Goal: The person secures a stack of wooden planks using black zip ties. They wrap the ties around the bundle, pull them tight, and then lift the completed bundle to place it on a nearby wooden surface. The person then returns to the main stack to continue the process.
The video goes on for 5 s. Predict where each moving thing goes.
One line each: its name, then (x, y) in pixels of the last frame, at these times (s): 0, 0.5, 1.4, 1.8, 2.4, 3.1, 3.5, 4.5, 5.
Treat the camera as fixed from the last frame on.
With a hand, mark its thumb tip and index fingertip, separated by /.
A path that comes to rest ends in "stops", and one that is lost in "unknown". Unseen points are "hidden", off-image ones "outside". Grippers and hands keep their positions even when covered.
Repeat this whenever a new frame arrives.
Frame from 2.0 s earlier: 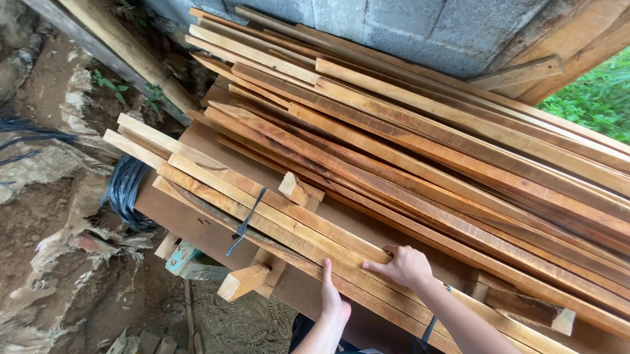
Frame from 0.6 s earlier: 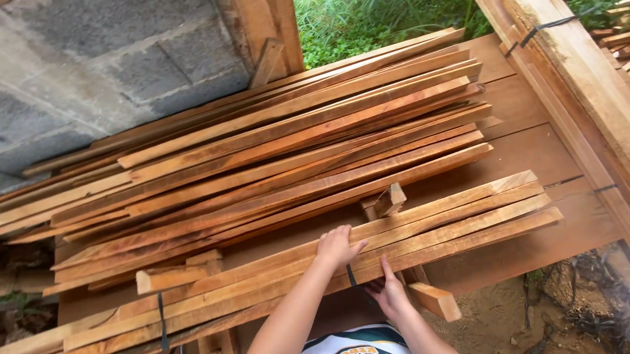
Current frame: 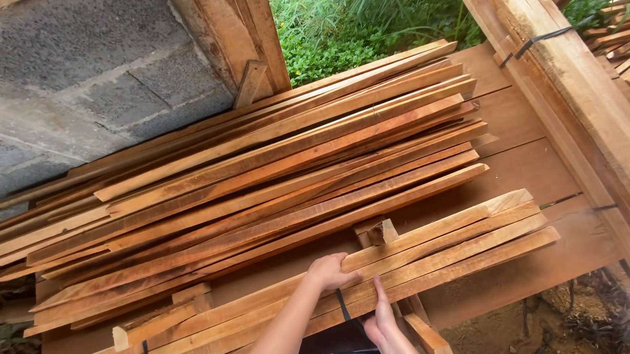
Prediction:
bundle of wooden planks with black ties: (266, 315) (264, 321) (260, 333) (269, 326) (267, 329) (247, 343) (247, 341) (244, 340) (230, 346)
left hand: (360, 276)/(343, 256) (350, 330)/(335, 273) (328, 339)/(300, 307) (288, 348)/(263, 313) (290, 347)/(271, 314) outside outside outside outside
right hand: (377, 278)/(365, 280) (382, 284)/(365, 281) (356, 330)/(356, 337) (321, 330)/(301, 300) (309, 346)/(297, 299) (266, 349)/(263, 314) outside outside/(152, 339) (229, 347)/(222, 326)

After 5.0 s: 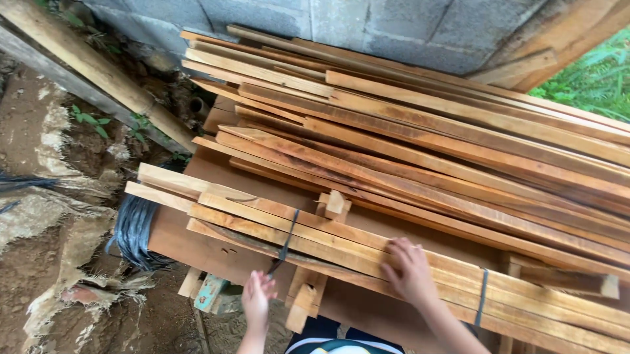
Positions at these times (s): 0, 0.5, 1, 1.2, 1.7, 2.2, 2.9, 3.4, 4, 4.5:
bundle of wooden planks with black ties: (386, 265) (390, 267) (390, 267) (388, 268) (385, 277) (387, 293) (379, 302) (381, 306) (396, 310) (420, 320)
left hand: (255, 276)/(264, 272) (392, 288)/(375, 296) (393, 279)/(388, 284) (391, 278)/(389, 284) (382, 307)/(383, 306) (380, 322)/(384, 313) (377, 312)/(383, 310) (402, 351)/(402, 348) (545, 339)/(517, 317) outside/(540, 346)
right hand: (383, 265)/(389, 245) (424, 269)/(440, 257) (427, 274)/(426, 255) (427, 278)/(427, 257) (424, 301)/(442, 274) (426, 325)/(449, 290) (434, 340)/(446, 308) (430, 349)/(450, 316) outside outside

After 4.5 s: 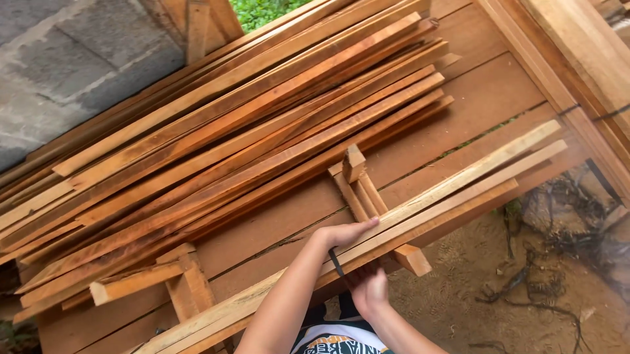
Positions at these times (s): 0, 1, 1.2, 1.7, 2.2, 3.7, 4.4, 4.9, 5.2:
bundle of wooden planks with black ties: (264, 300) (274, 294) (277, 296) (270, 299) (261, 304) (238, 326) (228, 323) (219, 326) (231, 321)
left hand: (374, 221)/(372, 224) (371, 225)/(362, 236) (369, 228)/(358, 238) (377, 225)/(366, 234) (357, 236)/(358, 231) outside/(223, 348) outside/(199, 323) outside outside
right hand: (378, 266)/(357, 255) (371, 254)/(355, 246) (368, 255)/(353, 248) (360, 251)/(348, 244) (376, 268)/(364, 263) (246, 334)/(264, 292) outside/(198, 325) outside/(166, 337) outside/(155, 339)

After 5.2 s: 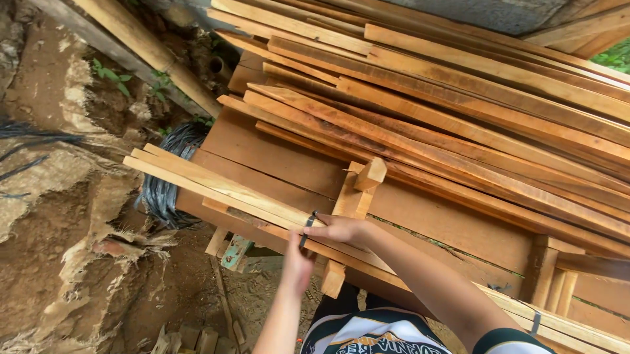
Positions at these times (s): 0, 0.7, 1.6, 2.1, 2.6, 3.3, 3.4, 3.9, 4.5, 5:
bundle of wooden planks with black ties: (413, 275) (410, 268) (411, 271) (412, 273) (419, 249) (425, 242) (432, 243) (433, 248) (443, 249) (438, 254)
left hand: (289, 231)/(311, 226) (281, 222)/(309, 215) (366, 290)/(363, 293) (407, 268)/(394, 268) (415, 245)/(407, 252) (424, 249)/(409, 251) (440, 273)/(432, 284) (541, 272)/(508, 249) (490, 315)/(533, 256) (487, 303)/(531, 264)
right hand: (307, 230)/(320, 218) (304, 218)/(318, 216) (421, 250)/(428, 262) (423, 251)/(420, 266) (438, 230)/(459, 246) (477, 238)/(460, 240) (484, 271)/(467, 279) (556, 304)/(523, 292) (567, 299)/(533, 289) (563, 305)/(520, 298)

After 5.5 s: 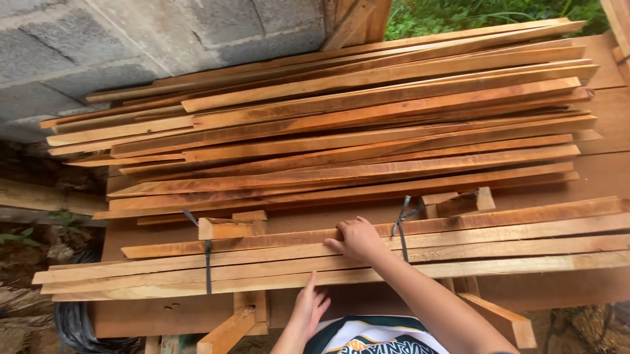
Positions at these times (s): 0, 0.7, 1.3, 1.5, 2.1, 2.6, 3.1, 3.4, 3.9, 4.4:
bundle of wooden planks with black ties: (315, 261) (307, 261) (289, 264) (293, 262) (283, 259) (285, 256) (307, 253) (296, 254) (303, 255) (296, 267)
left hand: (313, 273)/(319, 281) (308, 288)/(315, 284) (160, 314)/(179, 307) (149, 260)/(176, 281) (174, 274)/(195, 287) (177, 273)/(194, 291) (210, 335)/(230, 336) (277, 298)/(286, 297) (271, 266)/(279, 266) (254, 278)/(272, 272)
right hand: (326, 241)/(344, 235) (313, 238)/(335, 232) (182, 283)/(187, 254) (177, 268)/(194, 239) (155, 267)/(197, 247) (172, 256)/(166, 238) (338, 236)/(356, 227) (331, 245)/(343, 226) (335, 245)/(346, 224) (336, 259)/(349, 227)

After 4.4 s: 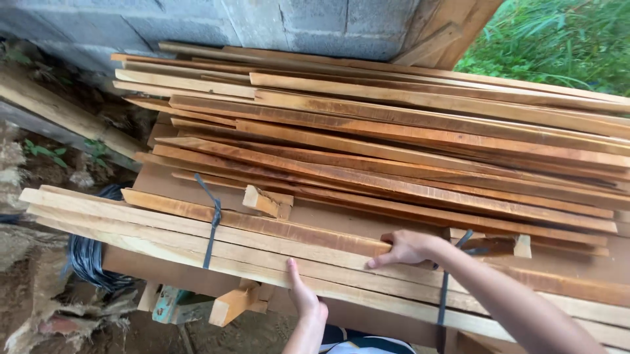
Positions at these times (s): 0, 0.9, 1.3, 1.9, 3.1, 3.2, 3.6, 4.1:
bundle of wooden planks with black ties: (327, 264) outside outside outside outside outside outside outside
left hand: (288, 262)/(300, 261) (474, 353)/(473, 328) outside outside outside outside outside outside
right hand: (371, 267)/(382, 240) outside outside outside outside outside outside outside

